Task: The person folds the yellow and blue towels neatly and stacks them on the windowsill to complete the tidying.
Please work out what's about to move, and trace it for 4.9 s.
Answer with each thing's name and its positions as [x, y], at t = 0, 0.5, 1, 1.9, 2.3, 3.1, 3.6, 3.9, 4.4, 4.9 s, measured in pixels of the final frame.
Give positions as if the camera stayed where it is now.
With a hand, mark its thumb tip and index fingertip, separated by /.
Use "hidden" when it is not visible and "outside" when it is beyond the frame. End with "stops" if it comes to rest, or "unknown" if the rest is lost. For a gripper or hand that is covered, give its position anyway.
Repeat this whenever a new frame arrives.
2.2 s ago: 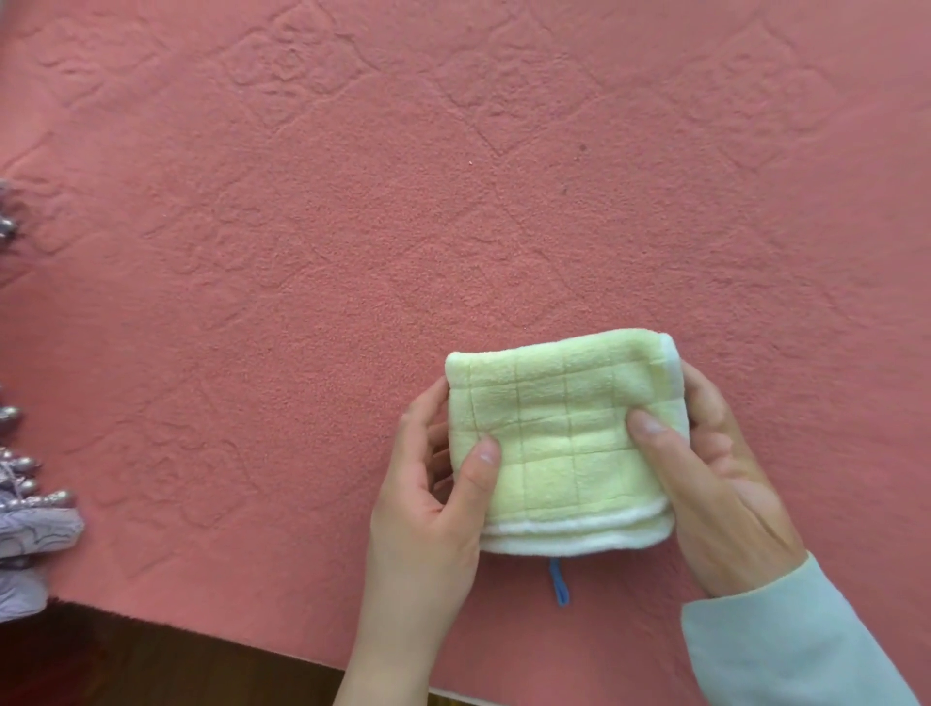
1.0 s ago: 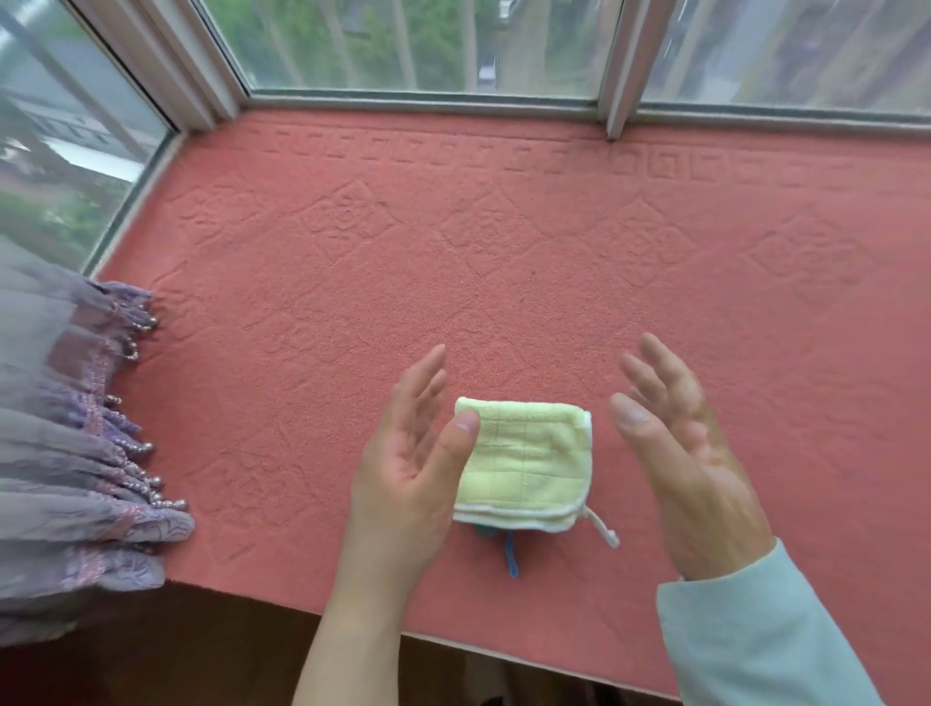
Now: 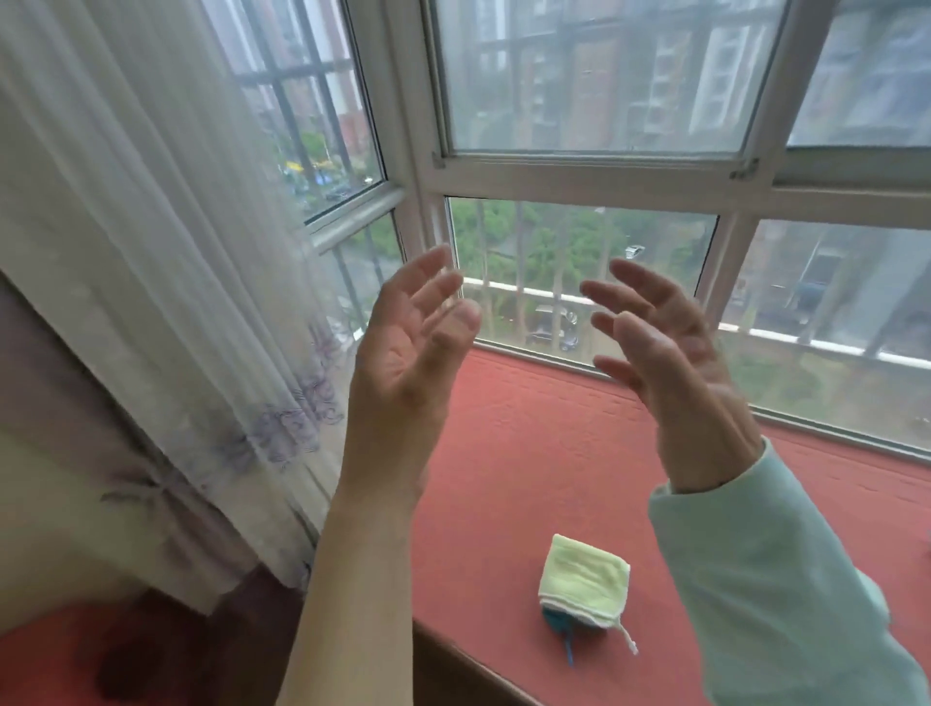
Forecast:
left hand: [474, 309]/[453, 250] [322, 530]/[249, 437] unknown
right hand: [625, 328]/[610, 259] [536, 445]/[465, 378] unknown

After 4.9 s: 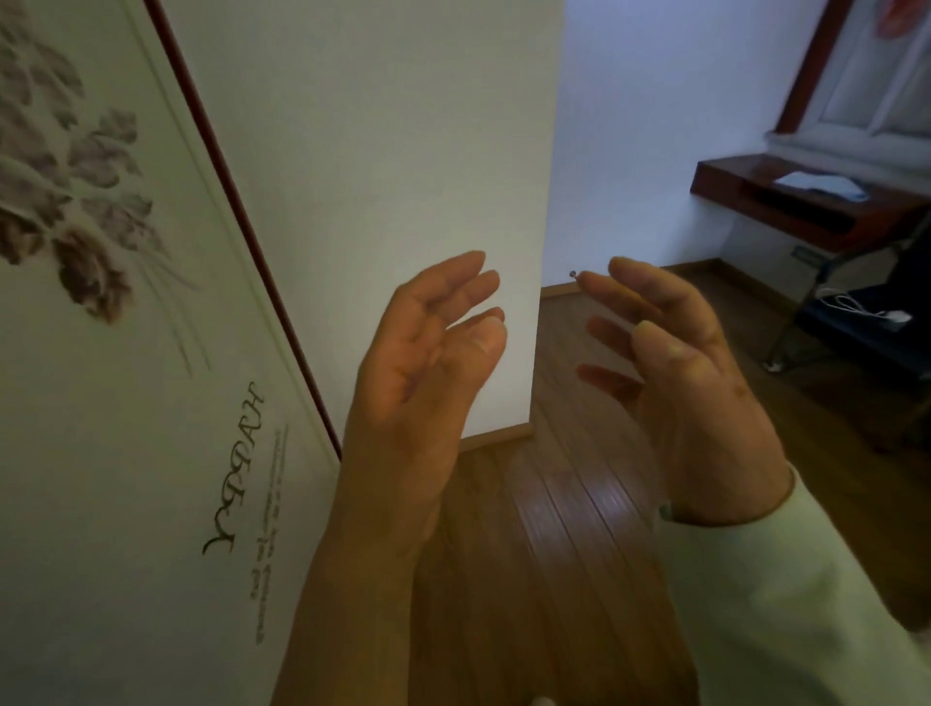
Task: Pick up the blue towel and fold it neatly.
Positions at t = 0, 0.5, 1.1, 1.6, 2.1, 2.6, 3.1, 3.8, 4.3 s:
left hand: [489, 334]/[483, 260] [539, 142]/[537, 120] [581, 94]/[587, 82] [653, 97]/[659, 85] [728, 79]/[734, 69] [769, 68]/[773, 62] [814, 71]/[818, 66] [849, 92]/[853, 87] [836, 142]/[838, 139]
right hand: [639, 339]/[616, 264] [599, 154]/[600, 127] [617, 104]/[623, 88] [682, 98]/[691, 84] [755, 84]/[761, 71] [785, 75]/[793, 65] [836, 76]/[843, 69] [866, 91]/[873, 89] [848, 140]/[855, 138]

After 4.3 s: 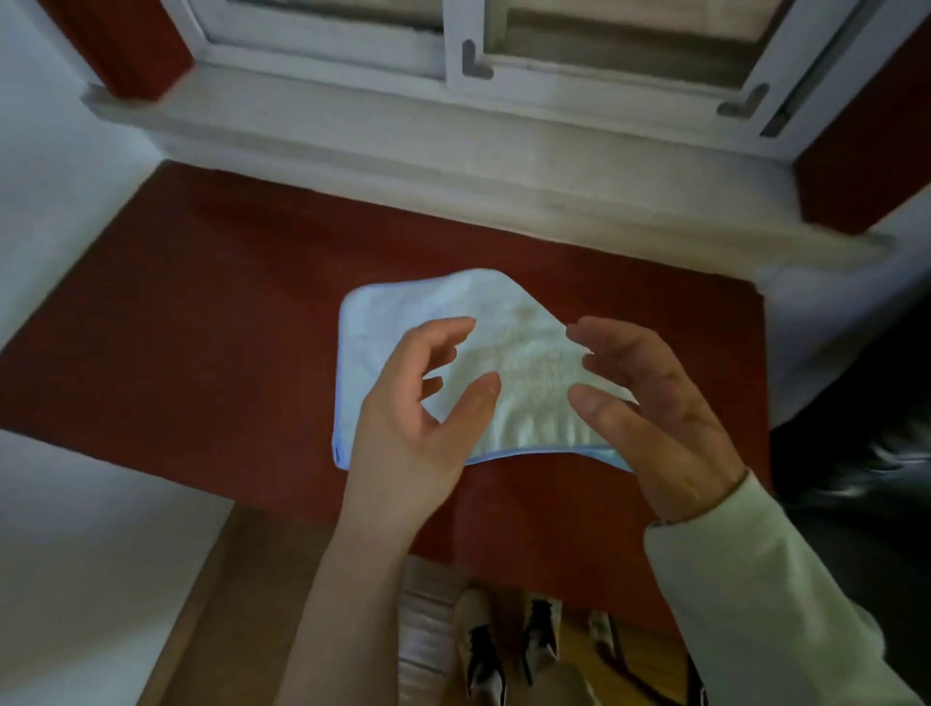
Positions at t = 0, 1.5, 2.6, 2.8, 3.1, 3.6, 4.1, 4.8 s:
light blue towel with blue trim: [487, 364] [568, 398] [344, 125] [303, 17] [392, 151] [371, 115] [409, 165] [537, 131]
left hand: [492, 378]/[476, 328] [568, 183]/[586, 140] unknown
right hand: [574, 399]/[573, 333] [621, 192]/[613, 191] [627, 1]/[639, 56] unknown

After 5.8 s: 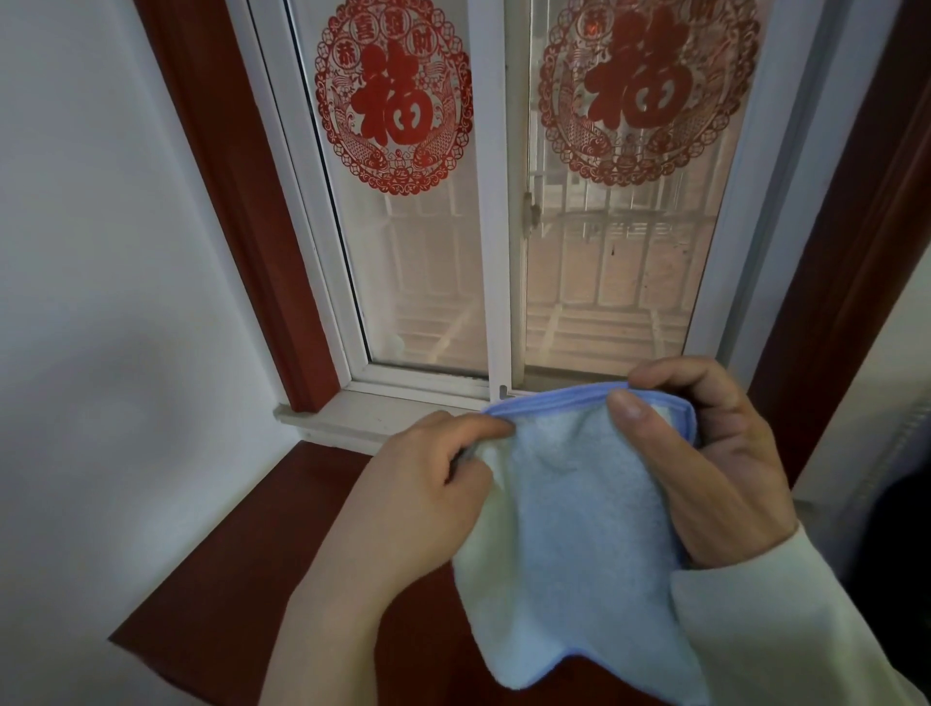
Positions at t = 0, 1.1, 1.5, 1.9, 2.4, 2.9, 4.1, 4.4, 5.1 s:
light blue towel with blue trim: [579, 536] [530, 526] [535, 523] [556, 505] [551, 490] [553, 480] [553, 495] [527, 494] [546, 504]
left hand: [473, 455]/[523, 418] [531, 428]/[483, 444] [538, 419]/[473, 434] [553, 430]/[500, 413] [544, 398]/[516, 308] [531, 373]/[491, 309] [520, 462]/[483, 350] [500, 470]/[499, 397] [517, 440]/[504, 426]
right hand: [622, 401]/[636, 392] [567, 399]/[550, 402] [544, 434]/[553, 400] [600, 407]/[589, 397] [556, 467]/[577, 348] [566, 422]/[531, 391] [556, 465]/[583, 371] [551, 483]/[548, 403] [556, 485]/[550, 413]

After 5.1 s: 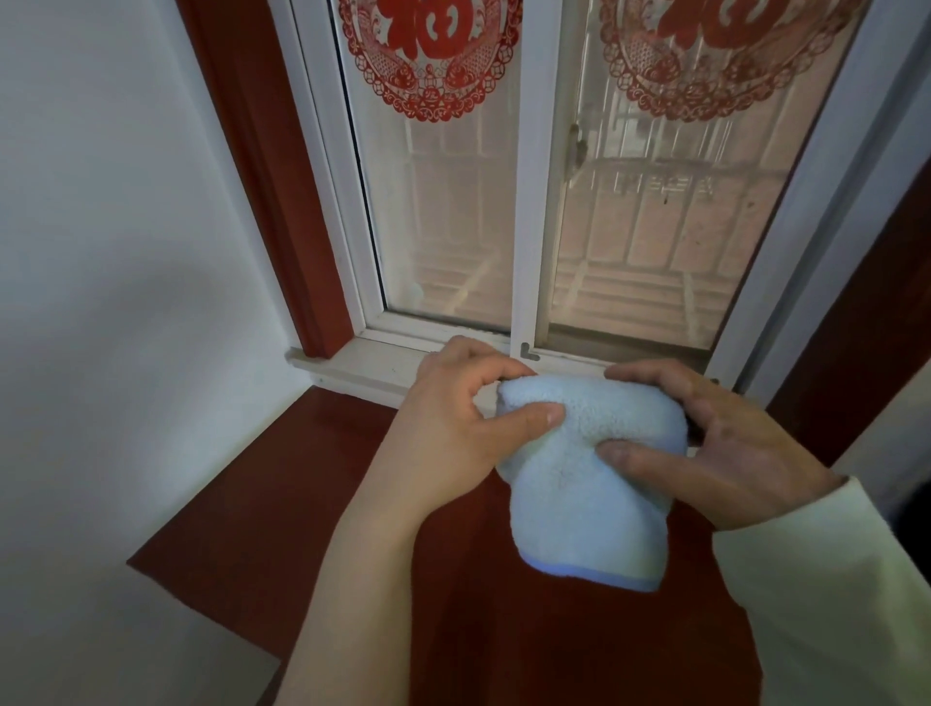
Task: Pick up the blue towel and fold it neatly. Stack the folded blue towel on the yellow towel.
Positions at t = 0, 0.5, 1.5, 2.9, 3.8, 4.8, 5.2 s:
light blue towel with blue trim: [589, 477] [598, 509] [678, 497] hidden hidden hidden hidden
left hand: [559, 405]/[545, 388] [640, 400]/[592, 362] [634, 457]/[608, 443] unknown
right hand: [601, 457]/[601, 377] [588, 472]/[577, 377] [745, 484]/[759, 371] unknown

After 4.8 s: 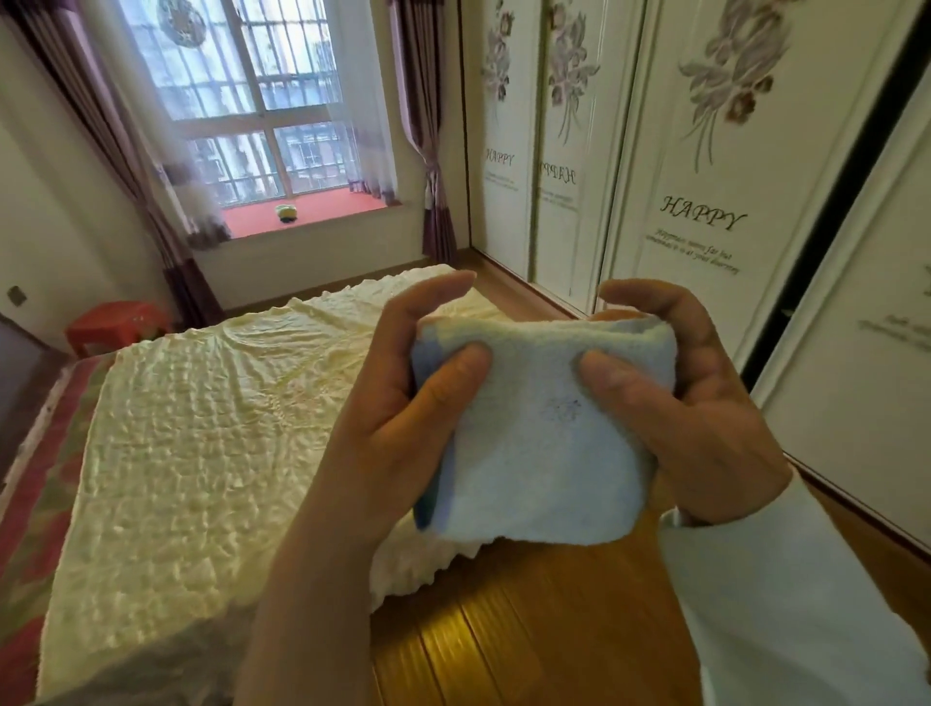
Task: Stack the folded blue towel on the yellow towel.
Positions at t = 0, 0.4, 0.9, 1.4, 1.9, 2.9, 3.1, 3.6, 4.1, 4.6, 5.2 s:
light blue towel with blue trim: [541, 431] [684, 248] [707, 169] [681, 134] [694, 121] [602, 105] [578, 105] [519, 99] [463, 104] [411, 102] [352, 107]
left hand: [475, 356]/[480, 291] [649, 216]/[654, 192] [686, 148]/[689, 142] [668, 117]/[671, 115] [680, 112]/[679, 112] [592, 98]/[591, 96] [568, 98]/[568, 97] [510, 94]/[510, 92] [455, 98]/[454, 98] [404, 97]/[402, 97] [344, 101]/[343, 100]
right hand: [594, 373]/[604, 288] [719, 213]/[724, 187] [729, 149]/[734, 134] [697, 119]/[704, 106] [705, 107]/[706, 96] [607, 97]/[606, 89] [581, 98]/[581, 91] [521, 93]/[519, 87] [464, 98]/[460, 93] [411, 96]/[407, 92] [350, 102]/[345, 98]

